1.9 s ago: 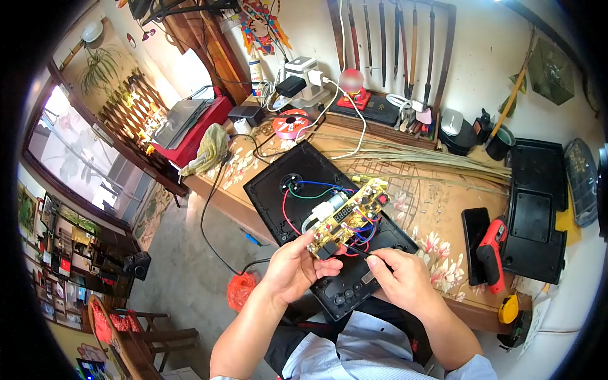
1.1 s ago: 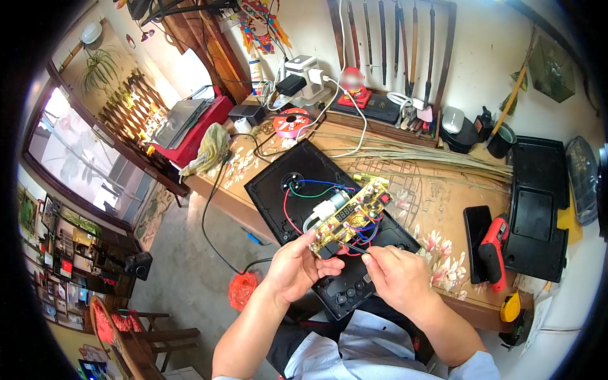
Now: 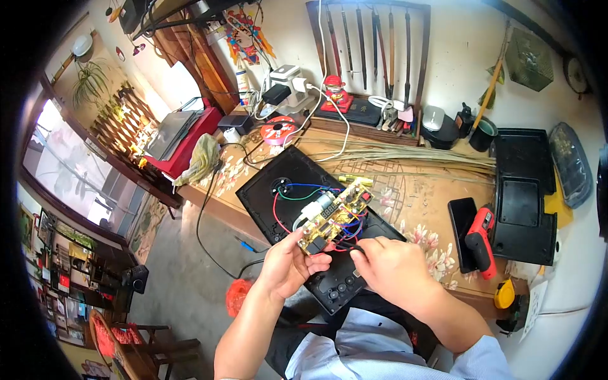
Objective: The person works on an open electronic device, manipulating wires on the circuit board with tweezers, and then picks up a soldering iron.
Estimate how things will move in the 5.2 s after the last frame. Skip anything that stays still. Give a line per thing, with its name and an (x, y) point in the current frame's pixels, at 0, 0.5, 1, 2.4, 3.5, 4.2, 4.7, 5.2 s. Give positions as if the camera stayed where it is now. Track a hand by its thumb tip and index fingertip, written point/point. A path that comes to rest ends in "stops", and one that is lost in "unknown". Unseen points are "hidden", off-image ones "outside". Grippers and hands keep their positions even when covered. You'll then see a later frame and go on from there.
yellow and green circuit board: (335, 217) (333, 217) (332, 217) (325, 217) (312, 212) stops
black tweezers: (350, 246) (343, 241) (345, 240) (384, 227) (349, 237) (345, 242) (344, 244) (343, 247)
left hand: (298, 229)/(323, 233) (295, 230)/(322, 234) (295, 230)/(320, 233) (304, 240)/(314, 237) (287, 237)/(304, 236) (289, 238)/(305, 238) stops
right hand: (358, 254)/(371, 256) (351, 247)/(363, 251) (352, 251)/(361, 253) (373, 240)/(376, 219) (335, 240)/(341, 231) (334, 245)/(337, 236) stops

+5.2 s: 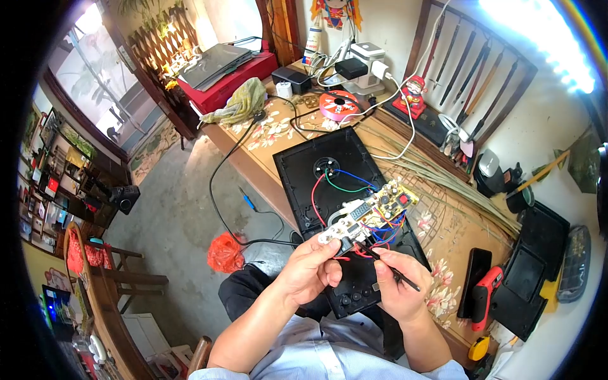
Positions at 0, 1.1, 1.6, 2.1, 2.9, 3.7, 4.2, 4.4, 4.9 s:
black tweezers: (389, 267) (390, 277) (393, 272) (394, 265) (387, 277) (394, 264) (397, 263) (401, 261) (401, 261)
right hand: (376, 263)/(385, 256) (373, 269)/(380, 262) (374, 271)/(381, 262) (381, 264)/(388, 253) (373, 272)/(379, 265) (384, 262)/(390, 254) (385, 263)/(392, 256) (391, 261)/(395, 251) (392, 260)/(394, 252)

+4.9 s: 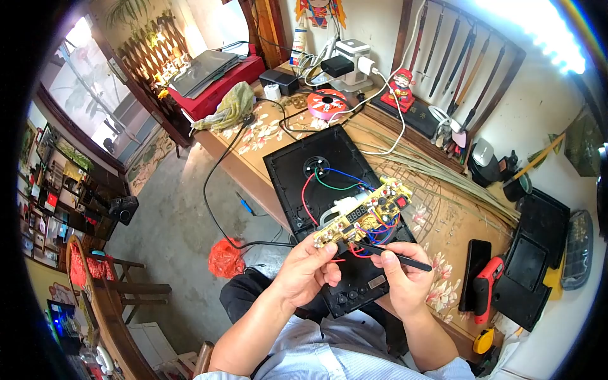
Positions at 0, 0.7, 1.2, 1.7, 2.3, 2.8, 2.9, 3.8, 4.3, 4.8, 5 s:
yellow and green circuit board: (362, 216) (362, 213) (363, 212) (365, 216) (364, 216) (367, 222) (367, 224) (374, 235) (374, 235) (377, 238) (384, 247)
black tweezers: (394, 256) (388, 262) (387, 274) (386, 277) (387, 276) (402, 256) (383, 255) hidden hidden hidden (386, 276)
left hand: (330, 243)/(339, 234) (331, 241)/(341, 237) (334, 241)/(342, 235) (337, 245)/(342, 236) (338, 246)/(341, 236) (341, 250)/(343, 237) (344, 253)/(344, 238) (354, 264)/(352, 245) (356, 264)/(354, 245) (358, 264)/(357, 244) (357, 269)/(362, 245)
right hand: (385, 256)/(387, 248) (378, 260)/(385, 253) (373, 266)/(381, 259) (373, 269)/(381, 264) (373, 270)/(381, 263) (393, 264)/(400, 252) (376, 270)/(388, 256) (370, 277)/(374, 261) (370, 277)/(373, 266) (370, 275)/(376, 267) (397, 291)/(401, 282)

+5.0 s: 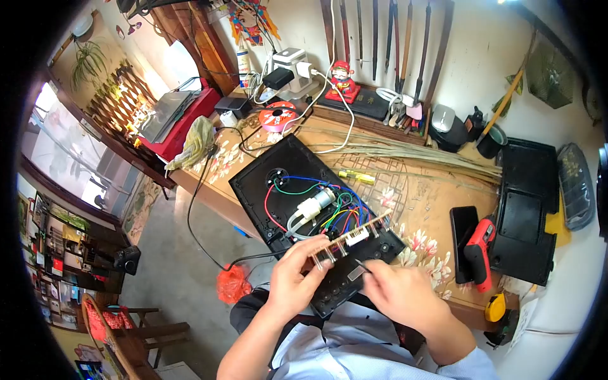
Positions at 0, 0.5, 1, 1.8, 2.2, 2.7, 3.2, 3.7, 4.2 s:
yellow and green circuit board: (351, 238) (354, 261) (348, 267) stops
black tweezers: (362, 266) (424, 239) (416, 246) (417, 254) stops
blue-handled soldering iron with cord: (238, 230) (238, 230) (238, 230) (238, 230) (238, 230) (238, 230) (237, 230) (209, 236) (164, 261)
left hand: (326, 265)/(324, 241) (312, 289)/(328, 271) (263, 293)/(261, 294) (250, 315)/(247, 309) (239, 306)/(240, 311) (238, 306)/(238, 310) (233, 303)/(230, 306) (242, 305)/(244, 307) (185, 274)/(171, 271)
right hand: (368, 279)/(372, 269) (421, 248)/(426, 232) (412, 266)/(414, 254) (234, 300)/(236, 297) (247, 289)/(249, 286) (249, 291)/(247, 285) (258, 288)/(261, 286) (176, 266)/(181, 264) (92, 249)/(101, 246)

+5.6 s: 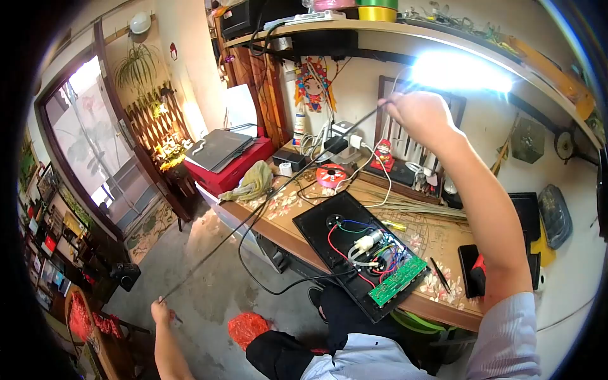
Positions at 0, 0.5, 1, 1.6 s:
blue-handled soldering iron with cord: (169, 312) (154, 291) (151, 291) (139, 286)
left hand: (162, 297)/(166, 304) (149, 301)/(150, 295) (149, 305)/(151, 300) (169, 268)/(180, 286)
right hand: (389, 105)/(398, 108) (372, 163)/(366, 160) (361, 162)/(364, 157) (361, 158)/(364, 161)

